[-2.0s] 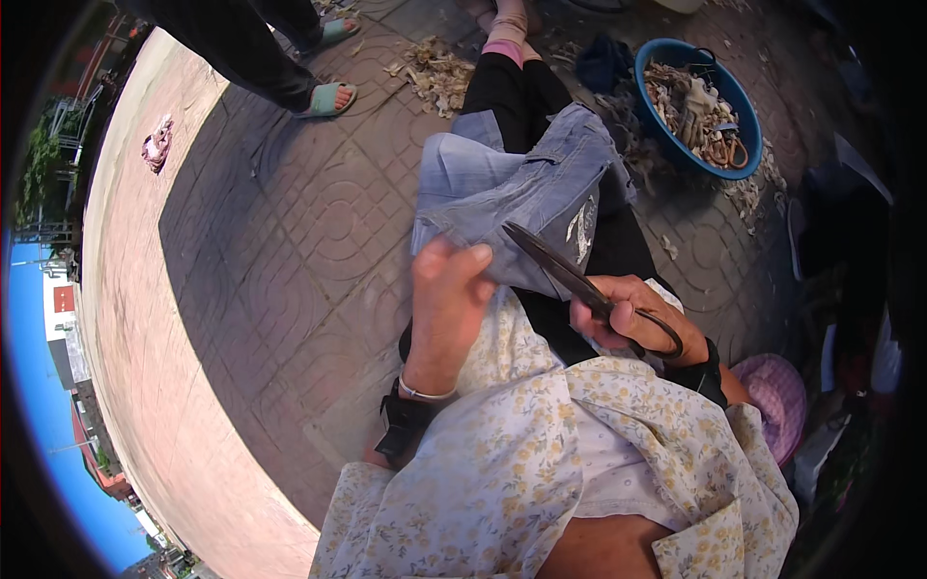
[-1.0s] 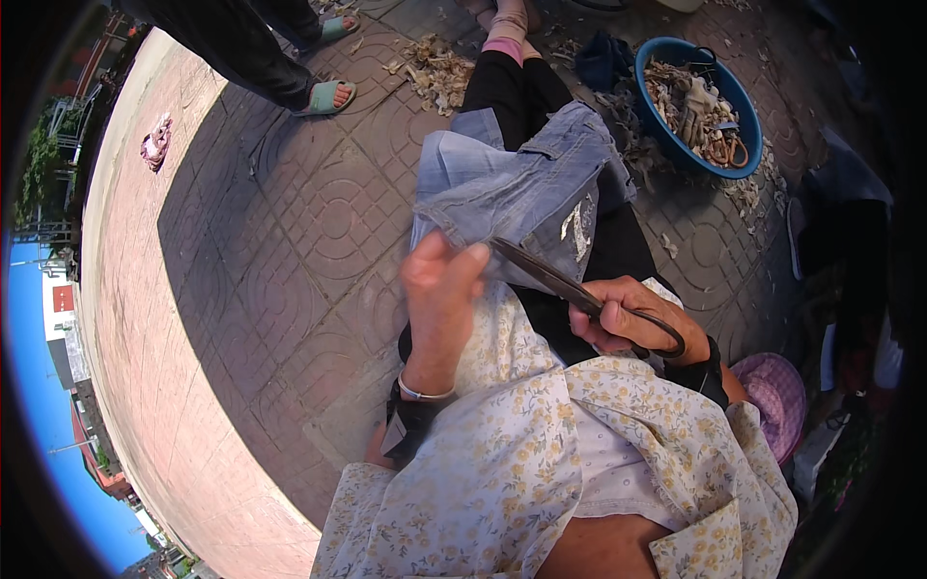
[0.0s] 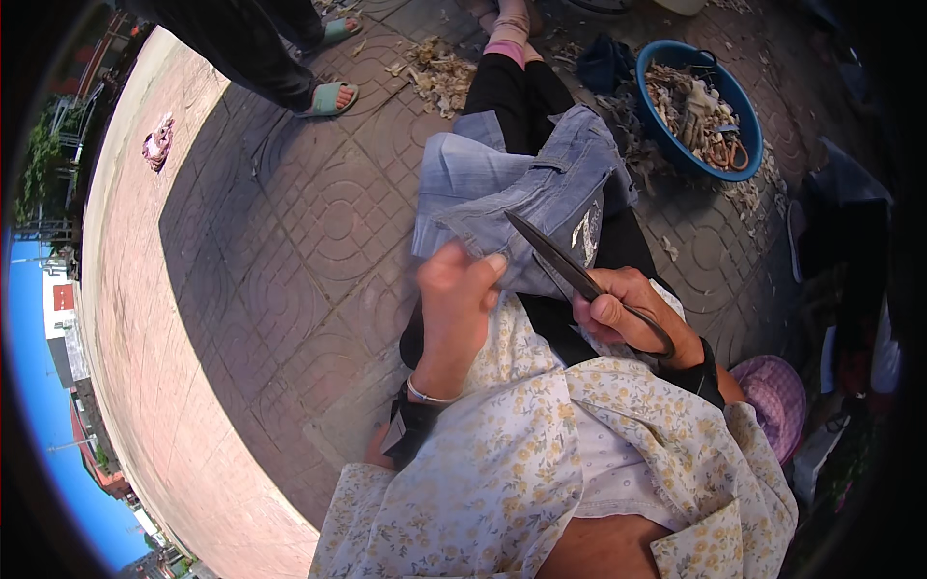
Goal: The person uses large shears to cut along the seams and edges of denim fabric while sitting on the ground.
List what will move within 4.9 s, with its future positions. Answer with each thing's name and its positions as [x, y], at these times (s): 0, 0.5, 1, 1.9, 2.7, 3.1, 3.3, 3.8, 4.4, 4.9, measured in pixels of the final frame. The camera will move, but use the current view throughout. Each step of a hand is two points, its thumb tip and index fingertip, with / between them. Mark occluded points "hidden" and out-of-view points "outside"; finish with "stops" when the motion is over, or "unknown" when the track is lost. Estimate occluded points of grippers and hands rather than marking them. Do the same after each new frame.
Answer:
left hand: [490, 258]/[489, 244] [478, 246]/[472, 235] [478, 248]/[475, 233] [488, 254]/[482, 240] [473, 246]/[464, 258] [471, 243]/[467, 252] [472, 243]/[467, 251] [473, 247]/[468, 258] [485, 251]/[473, 267] [475, 245]/[469, 253]
right hand: [602, 304]/[595, 327] [620, 305]/[591, 335] [613, 304]/[592, 340] [605, 285]/[592, 316] [596, 304]/[594, 331] [591, 309]/[591, 335] [590, 310]/[590, 336] [593, 305]/[592, 337] [582, 305]/[589, 329] [608, 304]/[591, 330]

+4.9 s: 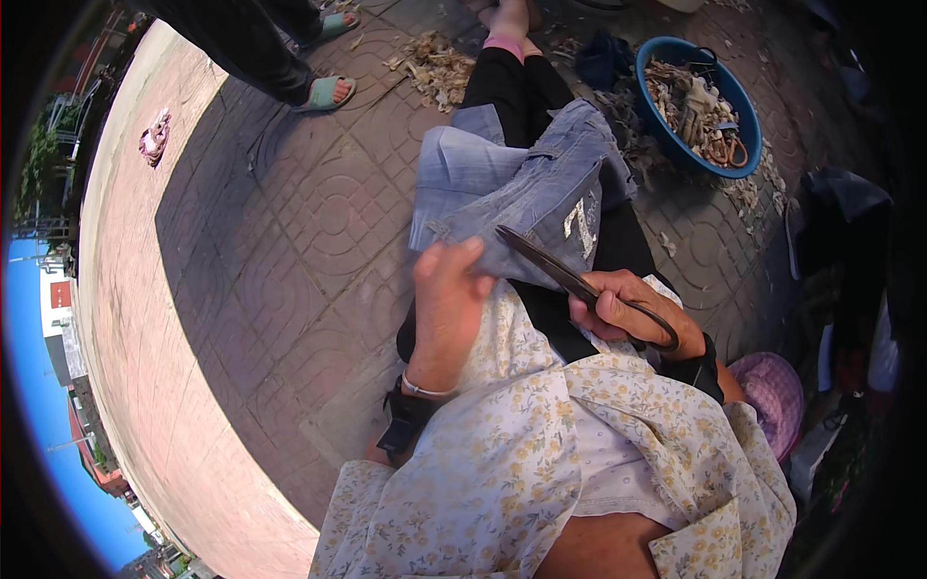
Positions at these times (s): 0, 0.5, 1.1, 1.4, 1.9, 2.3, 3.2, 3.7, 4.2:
left hand: [472, 239]/[466, 246] [470, 240]/[469, 242] [467, 245]/[467, 243] [471, 240]/[468, 241] [501, 256]/[491, 259] [473, 241]/[469, 234] [476, 243]/[473, 232] [477, 248]/[474, 238] [480, 251]/[480, 241]
right hand: [608, 298]/[590, 325] [600, 304]/[593, 332] [601, 304]/[591, 332] [602, 299]/[595, 330] [586, 295]/[589, 319] [607, 296]/[591, 320] [609, 300]/[593, 326] [605, 306]/[591, 333] [602, 307]/[597, 334]

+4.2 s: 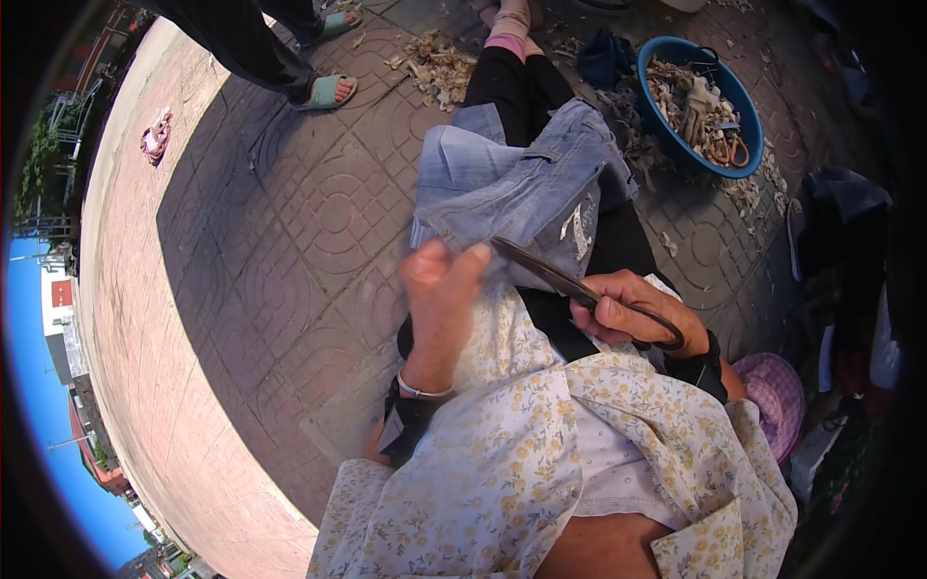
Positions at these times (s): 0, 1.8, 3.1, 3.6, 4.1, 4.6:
large dark metal shears: [584, 294] [579, 285] [566, 291] [573, 285] [565, 291] [567, 292]
left hand: [480, 251]/[481, 241] [461, 242]/[454, 227] [465, 243]/[465, 232] [446, 225]/[444, 216] [455, 232]/[447, 231] [456, 234]/[444, 234]
right hand: [602, 307]/[597, 333] [598, 306]/[588, 326] [585, 296]/[590, 335] [592, 296]/[584, 328] [581, 299]/[587, 331] [582, 301]/[590, 331]

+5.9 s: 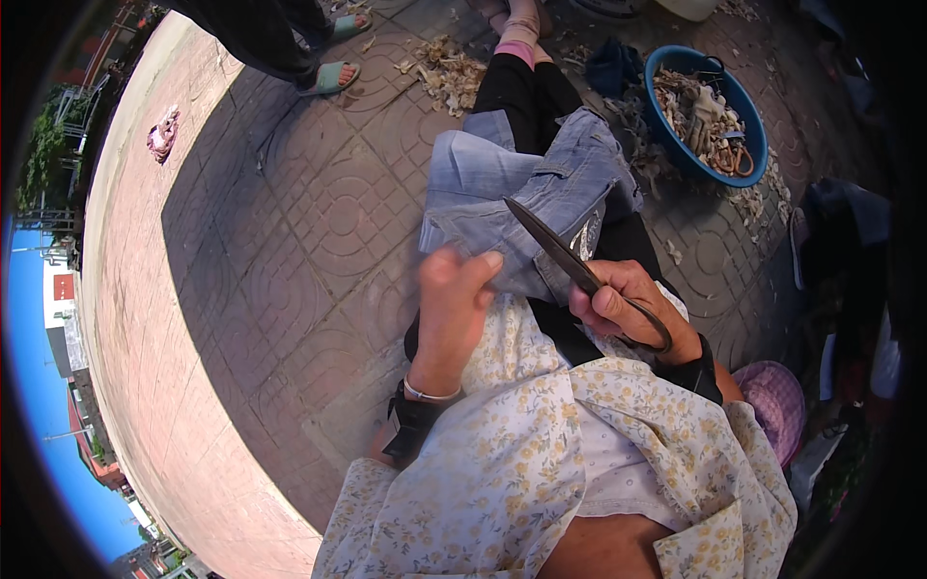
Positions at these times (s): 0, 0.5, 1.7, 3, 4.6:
large dark metal shears: [585, 278] [587, 300] [576, 299] [590, 300] [592, 297]
right hand: [604, 295]/[590, 318] [613, 310]/[594, 338] [582, 315]/[593, 335] [614, 309]/[601, 340] [616, 310]/[601, 335]

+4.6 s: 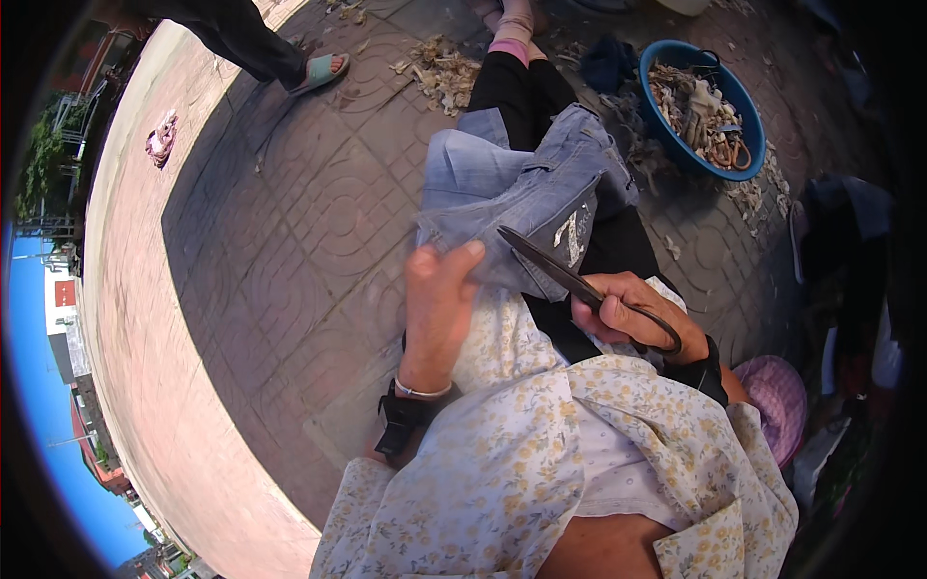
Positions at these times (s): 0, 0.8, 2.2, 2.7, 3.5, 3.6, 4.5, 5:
right hand: [610, 304]/[597, 330] [602, 302]/[604, 336] [605, 305]/[597, 338] [582, 316]/[591, 330] [599, 309]/[597, 334] [599, 309]/[598, 335] [589, 308]/[596, 334] [612, 298]/[593, 325]

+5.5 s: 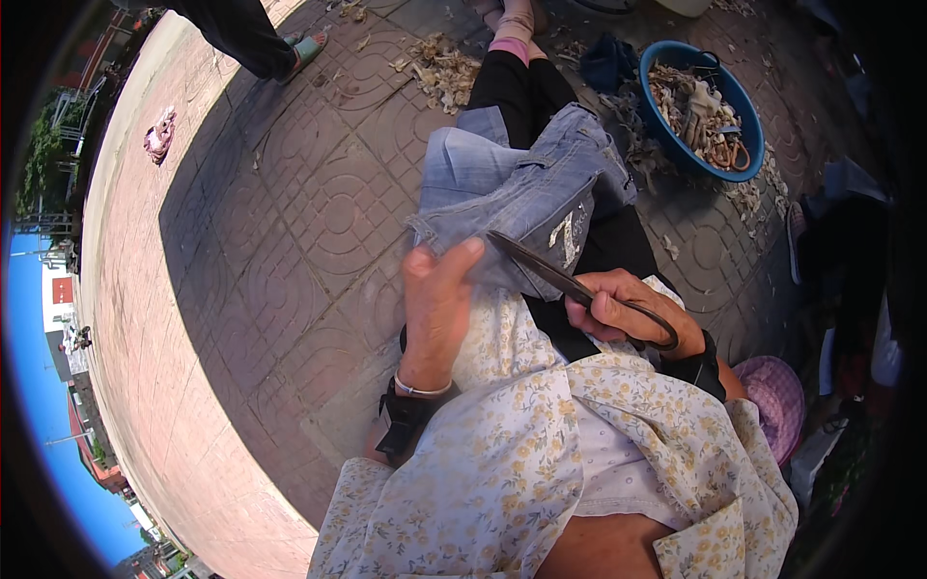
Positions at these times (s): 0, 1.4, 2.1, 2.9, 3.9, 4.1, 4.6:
large dark metal shears: [579, 291] [574, 293] [582, 291] [578, 293] [566, 279] [571, 263] [585, 265]
left hand: [482, 240]/[465, 236] [483, 249]/[476, 239] [475, 242]/[467, 230] [476, 246]/[472, 236] [493, 229]/[497, 228] [498, 223]/[500, 227] [470, 235]/[462, 236]
right hand: [602, 300]/[591, 329] [587, 306]/[591, 329] [602, 300]/[593, 329] [600, 298]/[590, 332] [583, 287]/[597, 314] [585, 272]/[596, 301] [605, 272]/[595, 302]

